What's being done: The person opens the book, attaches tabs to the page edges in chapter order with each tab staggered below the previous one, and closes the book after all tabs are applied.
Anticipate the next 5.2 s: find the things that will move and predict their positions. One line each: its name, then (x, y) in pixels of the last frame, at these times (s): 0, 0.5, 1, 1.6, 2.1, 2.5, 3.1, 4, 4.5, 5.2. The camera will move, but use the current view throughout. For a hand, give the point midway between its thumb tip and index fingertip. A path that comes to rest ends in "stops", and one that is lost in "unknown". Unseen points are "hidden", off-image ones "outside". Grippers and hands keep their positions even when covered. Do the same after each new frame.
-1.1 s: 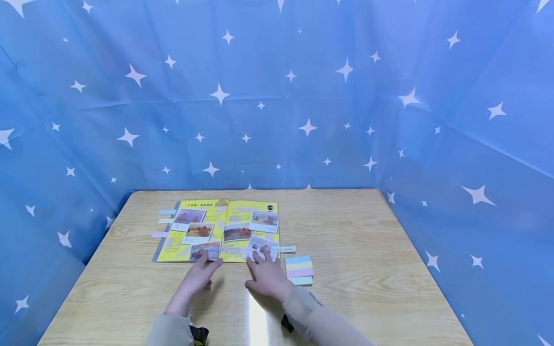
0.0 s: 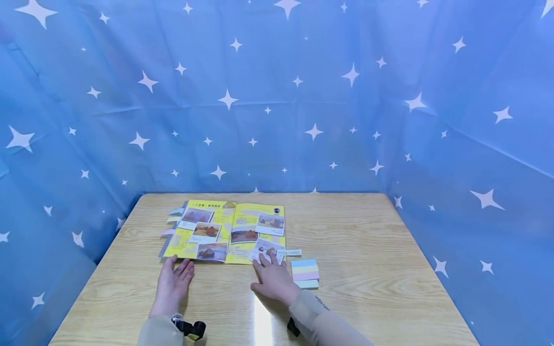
left hand: (181, 256) (177, 249) (180, 246) (179, 242) (184, 236) (187, 234) (193, 232) (199, 230) (202, 230) (206, 229)

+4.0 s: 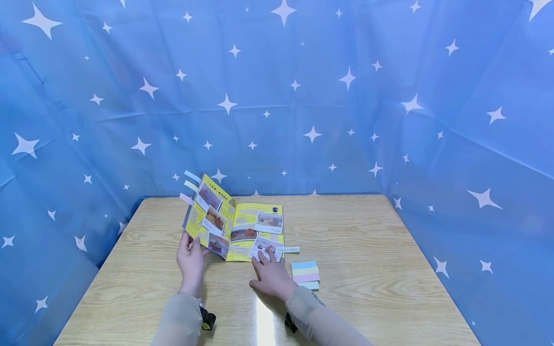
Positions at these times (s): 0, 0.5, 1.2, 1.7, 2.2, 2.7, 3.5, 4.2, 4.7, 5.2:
book with yellow pages and purple cover: (233, 227) (234, 226) (235, 226) (238, 226) (242, 226) (245, 226) (252, 226) (255, 225) (255, 229) (256, 233)
left hand: (200, 232) (203, 232) (207, 231) (212, 230) (219, 229) (229, 228) (245, 230) (264, 236) (273, 243) (281, 253)
right hand: (257, 271) (258, 271) (271, 275) (272, 275) stops

